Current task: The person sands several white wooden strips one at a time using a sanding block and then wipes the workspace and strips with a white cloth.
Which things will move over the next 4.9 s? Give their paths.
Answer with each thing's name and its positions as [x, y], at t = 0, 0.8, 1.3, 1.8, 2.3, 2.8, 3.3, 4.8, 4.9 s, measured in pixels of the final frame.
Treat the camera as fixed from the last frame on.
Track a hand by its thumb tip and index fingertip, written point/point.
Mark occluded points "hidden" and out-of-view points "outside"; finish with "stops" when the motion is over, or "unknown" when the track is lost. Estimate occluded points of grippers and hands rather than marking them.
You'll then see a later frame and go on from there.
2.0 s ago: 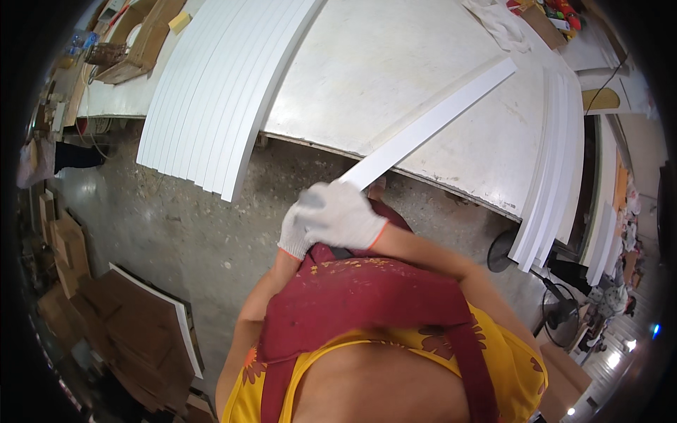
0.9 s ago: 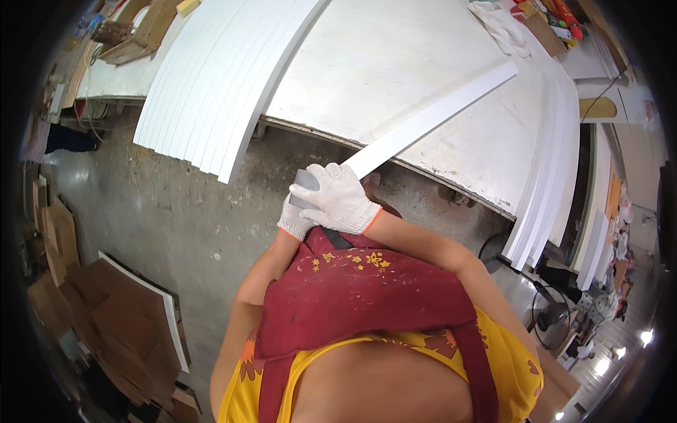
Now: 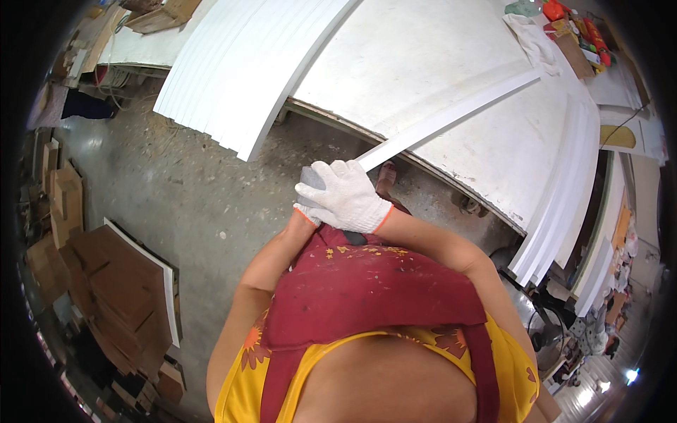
gray sanding block: [312, 180] [480, 95] [397, 140] [534, 72] [522, 67] [443, 89] [502, 38] [345, 160] [296, 202]
white wooden strip: [436, 123] [435, 120] [449, 110] [430, 112] [418, 111] [423, 97] [421, 115] [425, 118] [423, 123]
left hand: [342, 182]/[348, 170] [303, 187]/[317, 196] [322, 210]/[331, 190] [305, 217]/[306, 197] [306, 217]/[322, 199] [309, 219]/[326, 214] [318, 220]/[336, 219] [318, 186]/[338, 179] [318, 191]/[330, 179]
right hand: [321, 201]/[314, 182] [467, 99]/[473, 89] [398, 157]/[395, 137] [530, 72]/[534, 73] [510, 67]/[520, 61] [439, 100]/[440, 82] [493, 40]/[498, 35] [340, 182]/[336, 168] [305, 221]/[300, 205]

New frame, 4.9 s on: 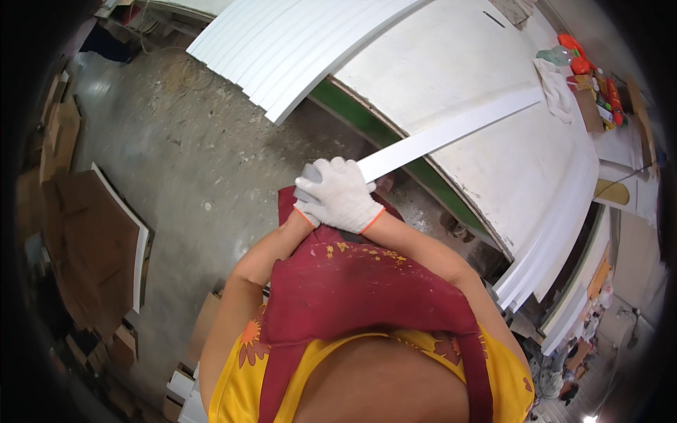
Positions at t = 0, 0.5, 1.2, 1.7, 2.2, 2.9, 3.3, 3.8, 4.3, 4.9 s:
gray sanding block: [310, 178] [316, 175] [343, 155] [383, 153] [495, 106] [483, 103] [530, 87] [419, 132] [531, 92] [453, 89]
white wooden strip: [442, 134] [442, 137] [447, 126] [448, 127] [431, 130] [415, 128] [420, 126] [422, 122] [422, 120] [412, 118]
left hand: [327, 176]/[341, 167] [341, 177]/[352, 163] [332, 163]/[349, 157] [345, 170]/[358, 169] [321, 174]/[339, 180] [289, 226]/[300, 206] [279, 232]/[292, 210] [301, 209]/[306, 201] [306, 212]/[310, 195] [313, 207]/[311, 202]
right hand: [315, 199]/[314, 181] [322, 202]/[313, 181] [346, 174]/[342, 159] [371, 183]/[371, 159] [483, 109]/[488, 101] [473, 109]/[476, 96] [524, 87]/[527, 88] [419, 148]/[417, 133] [526, 87]/[527, 88] [454, 99]/[452, 92]

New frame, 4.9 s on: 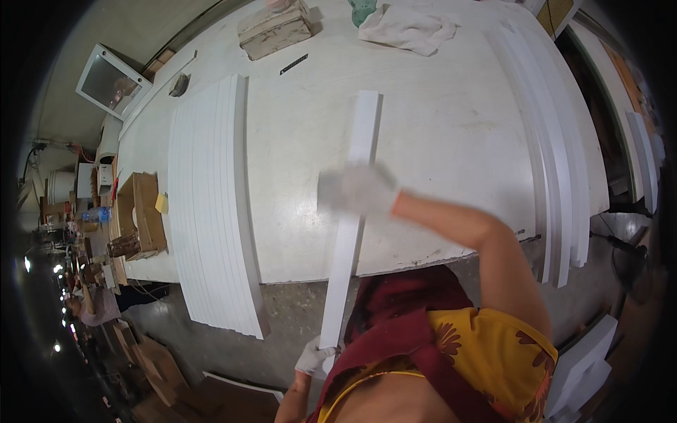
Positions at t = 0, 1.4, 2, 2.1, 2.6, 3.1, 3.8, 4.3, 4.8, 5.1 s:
gray sanding block: [331, 191] [417, 170] [422, 167] [420, 167] [421, 165] [437, 173] [413, 193] [442, 216] [540, 299] [568, 278]
white wooden strip: [349, 217] [258, 207] [256, 212] [253, 210] [249, 214] stops
left hand: [336, 350]/[337, 342] [282, 270]/[280, 263] [266, 269]/[259, 246] [264, 267]/[255, 244] [316, 257]/[306, 250] [300, 314]/[296, 305] [269, 313]/[260, 305] [311, 317]/[321, 304] [429, 288]/[438, 271] [444, 291]/[454, 280]
right hand: [339, 200]/[335, 191] [409, 183]/[417, 160] [412, 180]/[420, 156] [413, 179]/[421, 156] [412, 177]/[419, 153] [421, 169]/[435, 145] [400, 205]/[418, 176] [449, 215]/[443, 199] [550, 295]/[553, 282] [581, 286]/[577, 271]

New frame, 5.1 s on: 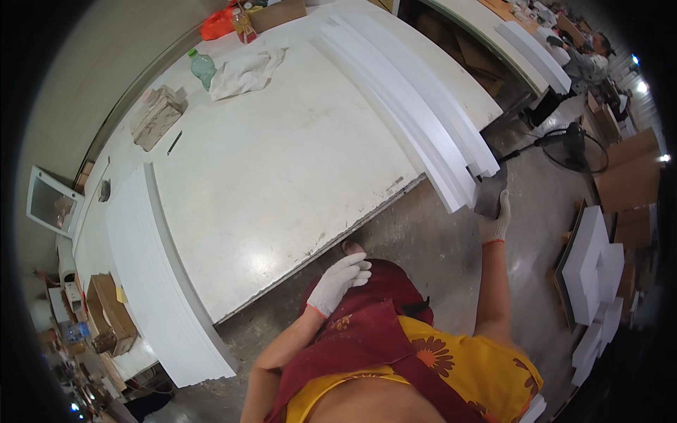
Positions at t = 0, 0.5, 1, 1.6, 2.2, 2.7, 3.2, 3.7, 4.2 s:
gray sanding block: [490, 194] [469, 218] [400, 224] [265, 263] [285, 74] [266, 222] [277, 79] [264, 278] [265, 197]
white wooden strip: [397, 114] [388, 118] [309, 162] [277, 208] [289, 207] [290, 211] [296, 220] [291, 225] [288, 233]
left hand: [353, 268]/[363, 256] [388, 230]/[392, 221] [323, 280]/[328, 260] [295, 355]/[303, 343] [286, 362]/[309, 356] [289, 362]/[304, 355] [287, 369]/[304, 359] [287, 356]/[303, 344] [273, 319]/[284, 298]
right hand: [507, 192]/[495, 182] [493, 211]/[471, 199] [420, 212]/[391, 201] [271, 281]/[259, 271] [281, 84]/[280, 73] [270, 231]/[258, 219] [272, 87]/[278, 74] [271, 287]/[264, 282] [262, 211]/[259, 198]

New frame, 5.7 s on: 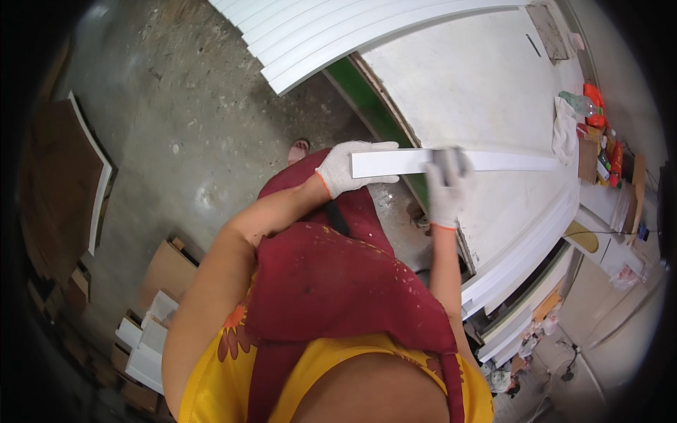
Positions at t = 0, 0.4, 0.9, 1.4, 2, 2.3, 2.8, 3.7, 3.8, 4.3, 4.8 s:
gray sanding block: [449, 164] [356, 157] [354, 152] [418, 166] [362, 161] [419, 159] [379, 156] [375, 173] [351, 174] [491, 183] [378, 154]
left hand: [381, 161]/[394, 150] [364, 143]/[386, 142] [365, 142]/[390, 141] [382, 156]/[395, 144] [373, 154]/[393, 144] [374, 157]/[388, 144] [375, 168]/[383, 154] [377, 152]/[395, 145] [373, 147]/[392, 143] [365, 177]/[374, 155] [339, 172]/[343, 155]
right hand: [423, 166]/[440, 149] [340, 178]/[348, 155] [340, 175]/[346, 151] [395, 178]/[414, 156] [354, 175]/[360, 154] [388, 166]/[402, 145] [359, 171]/[369, 148] [354, 191]/[360, 170] [345, 192]/[350, 174] [483, 178]/[500, 172] [361, 174]/[371, 152]

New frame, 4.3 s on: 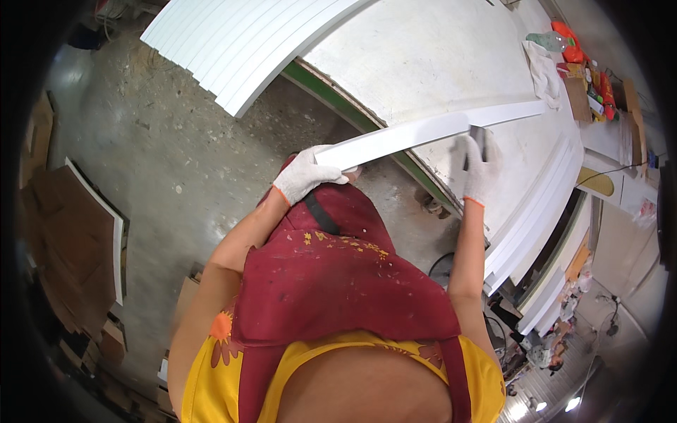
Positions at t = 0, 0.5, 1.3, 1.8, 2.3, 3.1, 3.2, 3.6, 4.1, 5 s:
gray sanding block: [475, 144] [342, 145] [543, 109] [540, 111] [549, 122] [361, 158] [376, 149] [342, 138] [310, 164] [545, 131]
white wooden strip: [434, 128] [440, 129] [429, 124] [432, 123] [434, 115] [435, 122] [434, 123] [442, 131] [440, 136] [419, 132]
left hand: [340, 172]/[347, 148] [320, 174]/[321, 157] [297, 184]/[292, 159] [305, 152]/[300, 153] [298, 153]/[297, 158] [295, 139]/[310, 145] [294, 138]/[315, 145] [318, 145]/[329, 160] [290, 165]/[298, 160] [256, 159]/[272, 171]
right hand: [465, 141]/[482, 130] [331, 169]/[333, 145] [538, 106]/[546, 110] [530, 110]/[535, 104] [543, 118]/[541, 116] [362, 175]/[367, 162] [371, 174]/[377, 162] [331, 161]/[335, 143] [301, 192]/[302, 168] [538, 126]/[542, 123]

